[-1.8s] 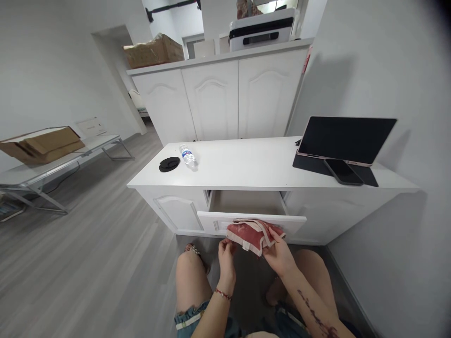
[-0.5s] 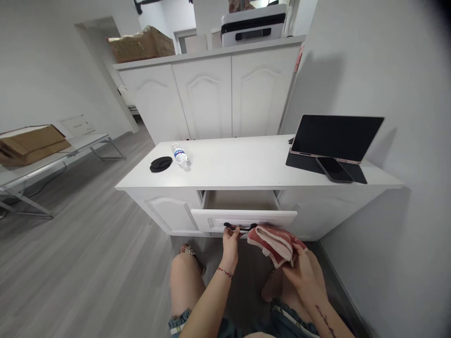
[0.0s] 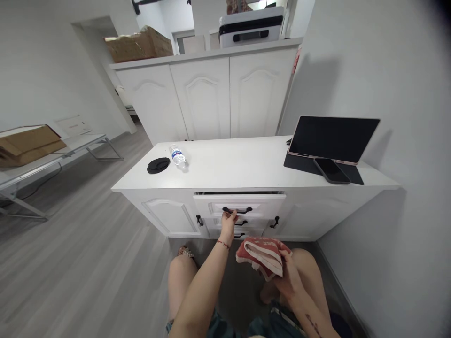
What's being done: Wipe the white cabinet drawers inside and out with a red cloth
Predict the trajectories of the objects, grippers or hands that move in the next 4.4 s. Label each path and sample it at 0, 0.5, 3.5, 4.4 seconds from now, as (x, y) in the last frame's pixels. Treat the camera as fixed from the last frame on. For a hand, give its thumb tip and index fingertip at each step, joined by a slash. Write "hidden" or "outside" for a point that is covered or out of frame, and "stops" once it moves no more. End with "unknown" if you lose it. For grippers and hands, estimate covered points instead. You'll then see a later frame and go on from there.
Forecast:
white drawer with black handle: (238, 223) (238, 223) (237, 230) (241, 255)
left hand: (238, 209)/(232, 212) (237, 202)/(232, 206) (235, 235)/(234, 236) (238, 267)/(234, 263)
right hand: (274, 249)/(273, 246) (270, 256)/(268, 254) unknown

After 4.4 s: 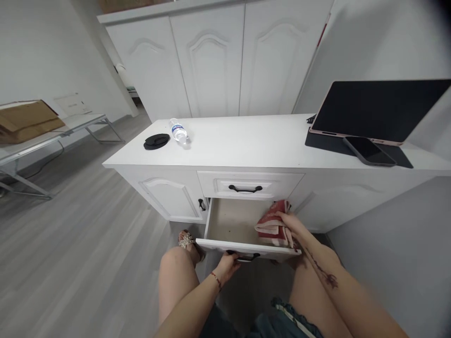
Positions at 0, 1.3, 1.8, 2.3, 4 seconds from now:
red cloth with white trim: hidden (226, 214) (220, 205) (241, 207) (228, 228)

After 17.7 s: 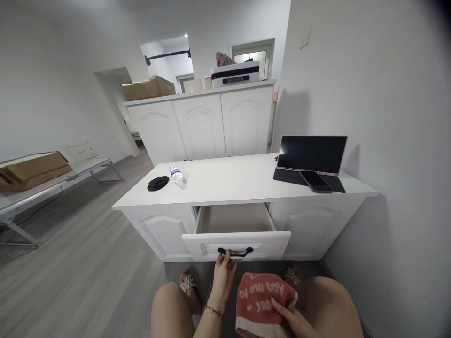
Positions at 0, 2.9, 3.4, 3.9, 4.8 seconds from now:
red cloth with white trim: (263, 302) hidden (294, 232) (246, 233) (216, 236)
white drawer with black handle: (236, 238) (238, 250) (237, 251) (241, 259) (240, 261)
left hand: (229, 252)/(226, 256) (230, 265)/(226, 268) (229, 268)/(226, 270) (229, 277)/(228, 277) (228, 276)/(227, 276)

